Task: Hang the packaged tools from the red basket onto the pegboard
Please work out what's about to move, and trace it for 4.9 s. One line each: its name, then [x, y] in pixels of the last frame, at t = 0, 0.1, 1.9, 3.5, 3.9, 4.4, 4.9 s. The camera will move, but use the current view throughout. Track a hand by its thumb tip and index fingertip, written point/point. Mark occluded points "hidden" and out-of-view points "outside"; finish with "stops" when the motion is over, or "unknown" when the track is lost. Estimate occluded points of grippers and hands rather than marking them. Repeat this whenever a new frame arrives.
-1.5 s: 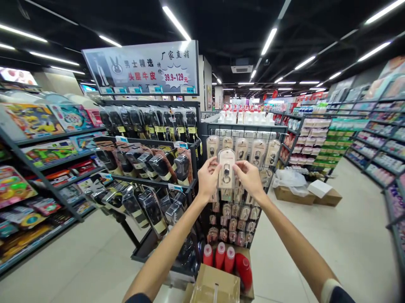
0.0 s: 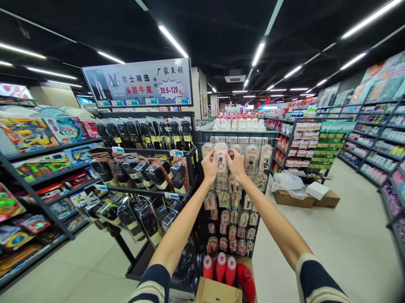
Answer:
packaged pink manicure tool: hidden hidden hidden outside outside [251, 270] [253, 209]
left hand: [217, 154]/[216, 150] [216, 155]/[216, 151] outside outside outside [250, 272]/[246, 273] [251, 211]/[247, 208]

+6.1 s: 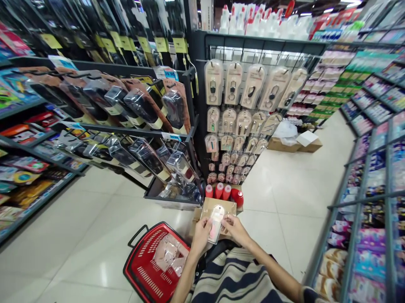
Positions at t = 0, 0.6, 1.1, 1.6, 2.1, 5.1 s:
packaged pink manicure tool: [215, 224] [224, 220] [233, 216] [241, 236] [259, 262] hidden
left hand: [213, 218]/[212, 226] [223, 217]/[223, 222] [230, 216]/[232, 222] [240, 243]/[241, 248] [259, 283]/[259, 282] [178, 261]/[179, 261]
right hand: [222, 221]/[222, 223] [230, 216]/[229, 218] [239, 213]/[238, 216] [247, 234]/[245, 235] [267, 262]/[263, 261] [222, 205]/[224, 203]

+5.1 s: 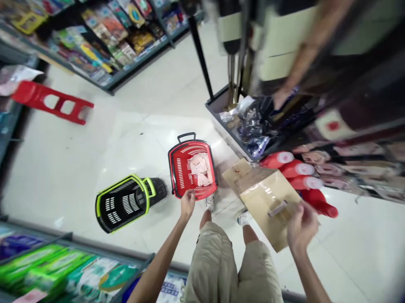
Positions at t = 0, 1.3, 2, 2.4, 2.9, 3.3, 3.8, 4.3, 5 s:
single nail clipper pack: hidden [188, 174] outside hidden hidden hidden outside [382, 293] [364, 172]
left hand: [195, 193]/[196, 193] [175, 173]/[180, 173] unknown
right hand: [300, 204]/[300, 200] [259, 206]/[260, 212] outside unknown

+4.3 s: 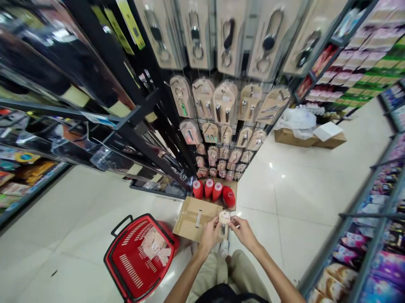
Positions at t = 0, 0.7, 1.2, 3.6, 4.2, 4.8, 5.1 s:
single nail clipper pack: [224, 224] [221, 175] hidden hidden hidden hidden hidden
twin nail clipper pack: hidden hidden hidden outside outside [170, 302] [165, 293]
left hand: [224, 222]/[223, 220] [218, 173]/[218, 172] [199, 195]/[200, 193] [90, 291]/[98, 292] outside outside/[166, 291] outside/[165, 274]
right hand: [228, 223]/[228, 223] [223, 173]/[223, 174] unknown

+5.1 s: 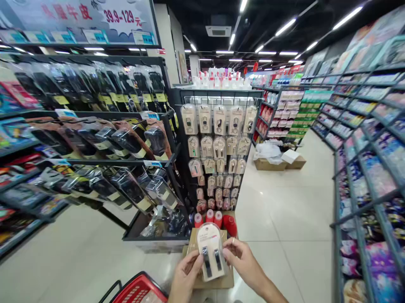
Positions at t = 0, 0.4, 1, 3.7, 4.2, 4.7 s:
twin nail clipper pack: [211, 252] [213, 217] [229, 178] hidden hidden hidden
single nail clipper pack: hidden hidden hidden hidden outside [140, 283]
left hand: [202, 255]/[205, 250] [205, 219]/[211, 214] [224, 176]/[222, 174] unknown
right hand: [222, 250]/[222, 251] [221, 216]/[221, 217] [237, 176]/[235, 178] unknown

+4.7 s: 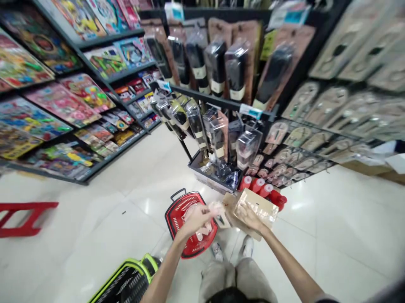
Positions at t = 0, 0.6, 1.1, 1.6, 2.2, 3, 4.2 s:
single nail clipper pack: [219, 215] [345, 224] [308, 233] [296, 220] [286, 223] [286, 226] [288, 223]
left hand: [217, 214]/[213, 222] [349, 221]/[330, 221] [312, 236]/[297, 233] [300, 222]/[290, 221] [287, 226]/[279, 223] [290, 228]/[282, 228] [291, 224]/[283, 222]
right hand: [238, 210]/[240, 204] [366, 231]/[343, 218] [324, 237]/[308, 229] [313, 222]/[297, 215] [299, 224]/[288, 219] [298, 227]/[288, 223] [301, 226]/[293, 219]

